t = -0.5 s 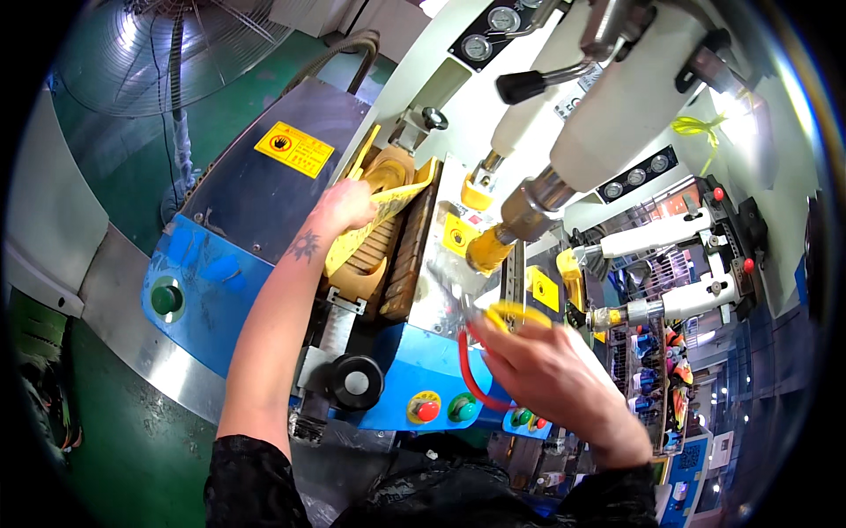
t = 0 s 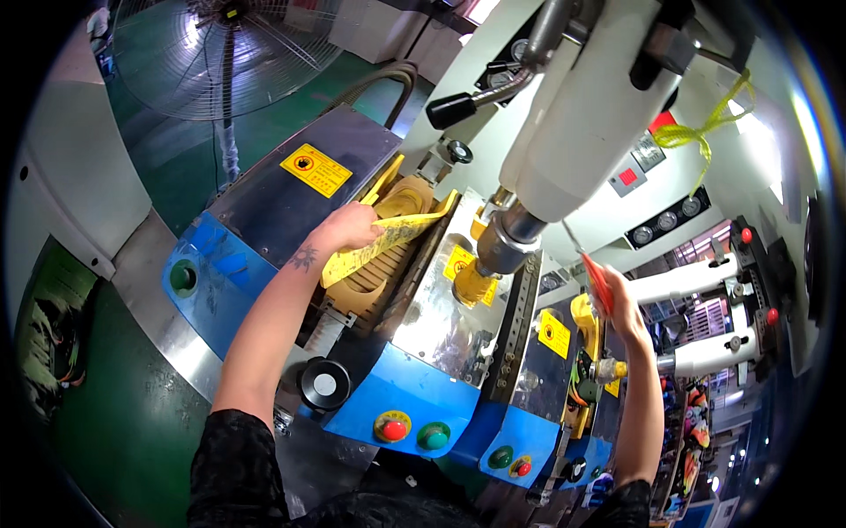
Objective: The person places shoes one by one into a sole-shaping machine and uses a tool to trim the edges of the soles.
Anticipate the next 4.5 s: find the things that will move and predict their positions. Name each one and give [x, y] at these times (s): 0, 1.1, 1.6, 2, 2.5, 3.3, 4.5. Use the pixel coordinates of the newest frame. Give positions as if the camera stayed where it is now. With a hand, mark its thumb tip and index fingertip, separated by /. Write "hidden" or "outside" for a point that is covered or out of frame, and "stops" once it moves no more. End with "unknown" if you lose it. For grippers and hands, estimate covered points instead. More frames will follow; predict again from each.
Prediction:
red and yellow handled scissors: [591, 275] [495, 186] [494, 183] [492, 180] [495, 183] [559, 273] [409, 433]
yellow rubber pad: [390, 235] [399, 235] [396, 234] [398, 234] [398, 234] [387, 241] [345, 230]
left hand: [380, 230]/[366, 230] [385, 235]/[368, 243] [382, 236]/[367, 243] [383, 236]/[366, 242] [383, 234]/[366, 243] [377, 237]/[365, 239] [321, 495]/[315, 487]
right hand: [605, 267]/[586, 271] [520, 192]/[512, 184] [504, 181]/[510, 187] [495, 179]/[511, 179] [497, 180]/[516, 182] [558, 243]/[550, 240] [406, 429]/[419, 422]

